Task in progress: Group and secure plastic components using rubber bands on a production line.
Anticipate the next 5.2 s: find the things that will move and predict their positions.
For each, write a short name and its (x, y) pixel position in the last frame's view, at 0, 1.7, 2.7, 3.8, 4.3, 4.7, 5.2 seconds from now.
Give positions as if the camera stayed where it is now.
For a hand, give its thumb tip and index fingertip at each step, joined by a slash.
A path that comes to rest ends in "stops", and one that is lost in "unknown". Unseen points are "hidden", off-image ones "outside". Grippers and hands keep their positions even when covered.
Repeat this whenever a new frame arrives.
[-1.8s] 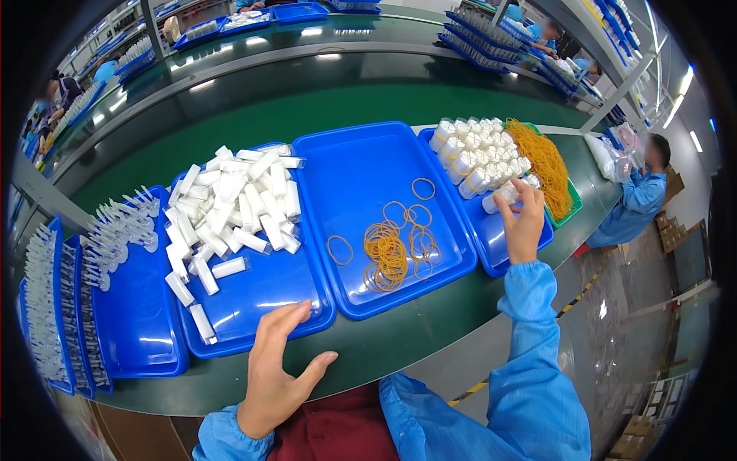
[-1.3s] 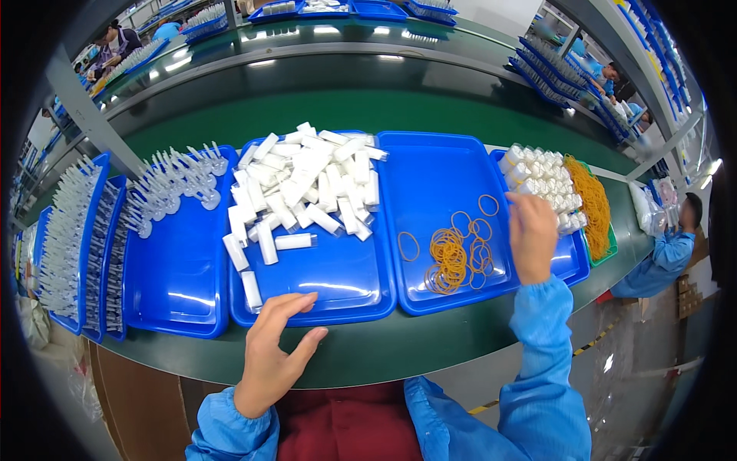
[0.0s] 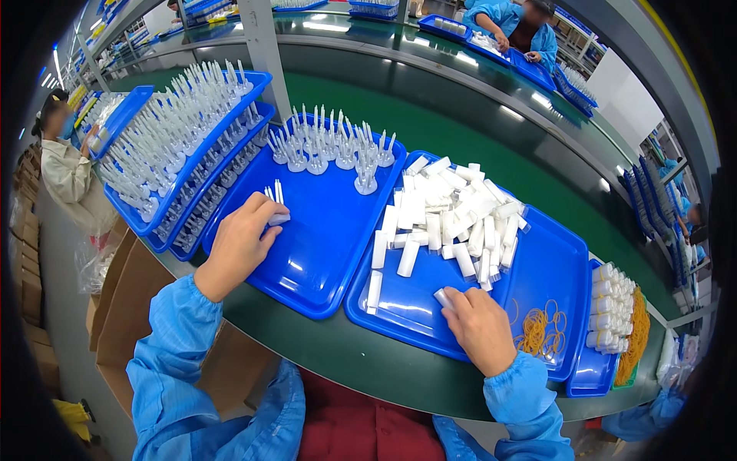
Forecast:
clear pronged holder for white tubes: (276, 210) (410, 361) (373, 347) (380, 350) (375, 341) (399, 357) (393, 357)
white plastic tube: (444, 300) (434, 365) (386, 332) hidden hidden hidden hidden
white plastic tube: (408, 258) (408, 258) (438, 289) (396, 328) (388, 332) hidden hidden
white plastic tube: (374, 290) (374, 290) (374, 290) (374, 290) (425, 287) (431, 312) (408, 350)
left hand: (277, 231)/(282, 216) (389, 383)/(403, 375) (366, 366)/(375, 349) (372, 363)/(366, 347) (367, 369)/(377, 361) (380, 391)/(401, 373) (379, 377)/(385, 357)
right hand: (448, 313)/(449, 295) (438, 331)/(452, 342) (444, 290)/(450, 253) (409, 320)/(406, 292) (423, 292)/(426, 266) (434, 307)/(436, 279) (401, 353)/(419, 311)

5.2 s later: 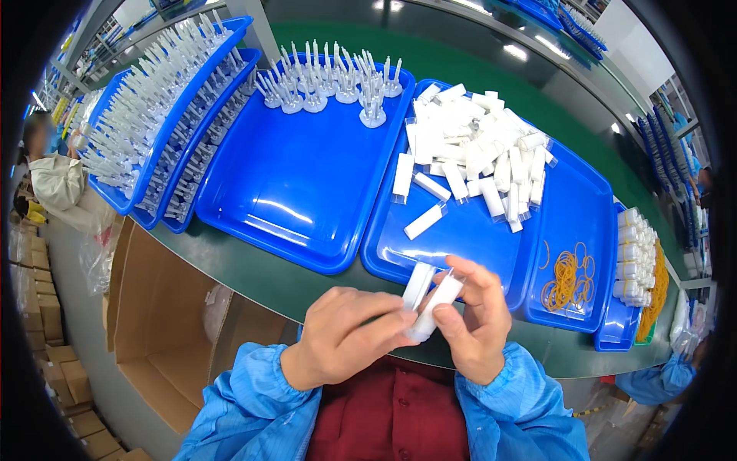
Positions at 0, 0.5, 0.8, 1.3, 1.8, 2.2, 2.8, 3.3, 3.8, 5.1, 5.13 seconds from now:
clear pronged holder for white tubes: (421, 313) (380, 270) (419, 308) (443, 320) (428, 320) (444, 325) (429, 309) (437, 333) (474, 372) (461, 315) (458, 315)
white plastic tube: (439, 303) (396, 259) (436, 306) hidden hidden hidden hidden hidden hidden hidden hidden
white plastic tube: (425, 221) (417, 229) (470, 260) (447, 331) hidden hidden hidden hidden hidden hidden hidden
orange rubber band: (544, 255) (544, 255) (544, 255) (544, 255) (544, 255) (544, 255) (484, 316) (455, 293) (488, 301) (445, 309) (445, 310)
left hand: (406, 337)/(413, 315) (369, 299)/(383, 291) (387, 335)/(420, 337) (414, 349)/(436, 344) (444, 351)/(448, 330) (462, 354)/(456, 339) (468, 311)/(458, 303) (438, 335)/(437, 309) (480, 362)/(495, 330) (459, 270)/(461, 228) (450, 259)/(463, 231)
right hand: (431, 307)/(448, 256) (436, 233)/(433, 216) (476, 229)/(467, 246) (438, 292)/(455, 299) (419, 347)/(436, 296) (474, 338)/(496, 282) (503, 331)/(508, 322) (467, 335)/(472, 280) (511, 254)/(530, 197) (440, 325)/(459, 295) (436, 326)/(455, 297)

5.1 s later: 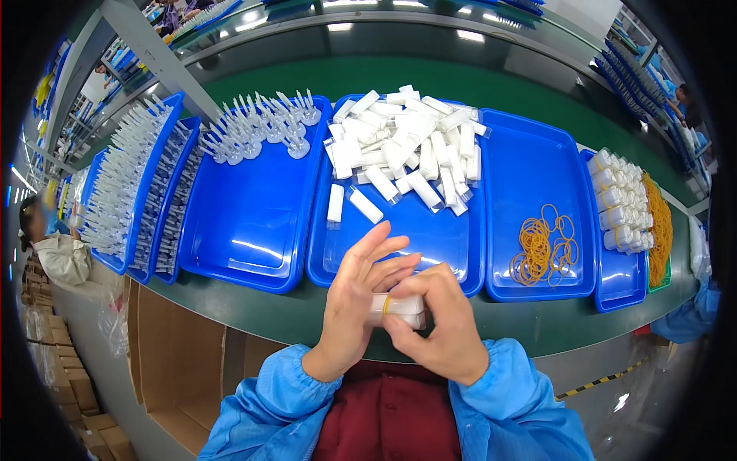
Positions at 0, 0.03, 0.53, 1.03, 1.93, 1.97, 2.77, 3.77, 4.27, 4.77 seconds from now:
clear pronged holder for white tubes: (397, 310) (396, 311) (582, 261) (614, 237) stops
clear pronged holder for white tubes: hidden hidden hidden hidden (234, 137) (232, 136) (343, 257) (374, 310) (346, 304) (384, 327)
white plastic tube: (365, 205) (365, 205) (365, 205) (365, 205) (363, 201) (361, 200) (401, 235) (380, 294) (348, 292) hidden
white plastic tube: hidden hidden hidden hidden hidden hidden hidden (373, 185) (377, 227) (411, 285)
orange rubber band: (386, 308) (387, 309) (571, 262) hidden hidden hidden hidden hidden hidden hidden
left hand: (366, 267)/(389, 228) (357, 260)/(395, 230) (338, 258)/(360, 212) (340, 241)/(337, 214) (240, 153)/(239, 144) (238, 151)/(239, 143) (342, 286)/(340, 263) (370, 330)/(366, 321) (346, 324)/(339, 304) (376, 350)/(385, 339)
right hand: (386, 324)/(395, 292) (383, 324)/(391, 294) (577, 277)/(597, 258) (608, 240)/(626, 227) (376, 213)/(385, 205) (371, 213)/(379, 205) (411, 226)/(413, 191) (397, 283)/(390, 254) (400, 216)/(396, 219) (413, 238)/(420, 268)

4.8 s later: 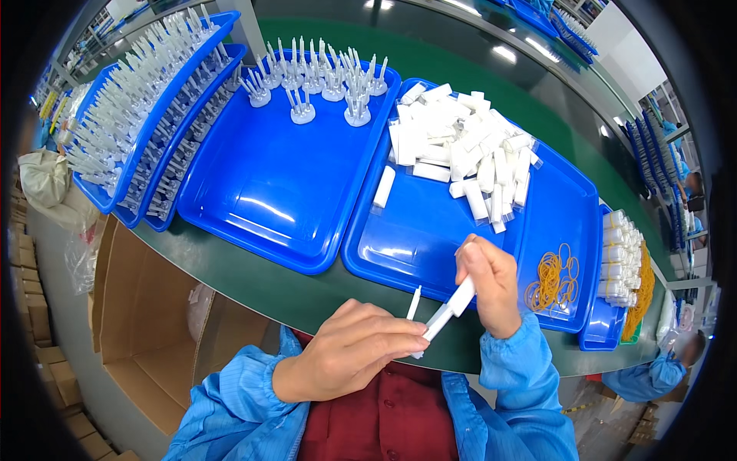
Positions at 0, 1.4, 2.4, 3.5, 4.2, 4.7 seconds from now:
clear pronged holder for white tubes: (419, 331) (429, 322) (397, 283) (411, 300) (434, 314) (428, 308)
white plastic tube: hidden (467, 305) (411, 278) (424, 294) (446, 314) hidden
white plastic tube: hidden (485, 211) (456, 251) (468, 242) (470, 274) (438, 315)
left hand: (403, 352)/(422, 343) (404, 352)/(431, 348) (388, 311)/(400, 299) (392, 334)/(416, 325) (411, 356)/(441, 341) (407, 332)/(420, 319)
right hand: (464, 246)/(459, 276) (455, 276)/(466, 290) (467, 260)/(458, 246) (459, 243)/(466, 212) (478, 213)/(465, 246) (438, 266)/(442, 288)

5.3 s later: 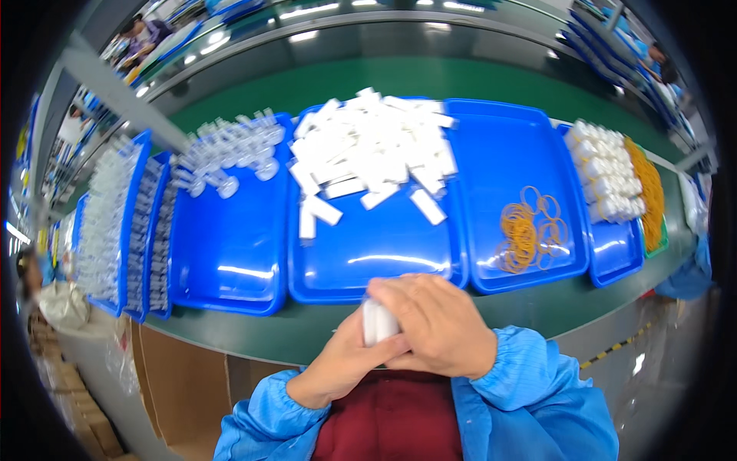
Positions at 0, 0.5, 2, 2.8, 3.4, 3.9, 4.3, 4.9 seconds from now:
clear pronged holder for white tubes: (380, 322) (381, 325) (277, 277) (364, 314) (403, 319) (398, 330) (651, 240) (634, 225)
orange rubber band: (531, 198) (534, 200) (353, 293) (377, 359) (387, 320) (398, 330) (648, 238) hidden
left hand: (410, 337)/(407, 299) (421, 345)/(404, 329) (319, 271)/(308, 265) (360, 333)/(393, 320) (424, 339)/(390, 242) (347, 279)/(400, 258) (268, 258)/(276, 224) (248, 232)/(245, 218)
right hand: (383, 359)/(374, 288) (537, 198)/(538, 182) (540, 280)/(463, 292) (411, 387)/(388, 369) (394, 333)/(399, 298) (407, 338)/(412, 299) (652, 242)/(667, 234) (649, 224)/(657, 209)

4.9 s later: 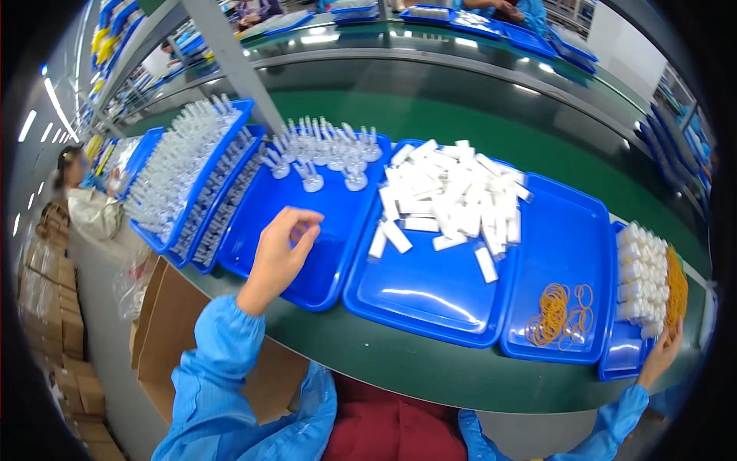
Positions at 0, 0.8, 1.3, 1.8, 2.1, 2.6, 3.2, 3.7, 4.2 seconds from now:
clear pronged holder for white tubes: (311, 179) (347, 276) (404, 345) (374, 342) (355, 317) (376, 335) (365, 342) (357, 325) (380, 340)
white plastic tube: (486, 264) (458, 300) (459, 302) (388, 326) (372, 299) hidden hidden hidden hidden
white plastic tube: (396, 236) (396, 236) (396, 236) (396, 236) (396, 233) (414, 283) (390, 328) (375, 314) hidden
white plastic tube: (378, 242) (378, 242) (378, 242) (378, 242) (378, 242) (378, 242) (378, 242) (407, 268) (421, 300)
left hand: (321, 230)/(323, 217) (343, 296)/(338, 277) (399, 365)/(393, 345) (374, 355)/(360, 345) (357, 335)/(342, 325) (374, 357)/(382, 344) (369, 353)/(353, 338) (355, 350)/(361, 342) (373, 368)/(387, 358)
right hand: (668, 331)/(678, 319) (450, 302)/(452, 265) (464, 294)/(470, 265) (387, 330)/(392, 293) (403, 236)/(407, 217) (408, 276)/(417, 248) (382, 331)/(390, 294) (404, 275)/(407, 252) (411, 306)/(425, 267)

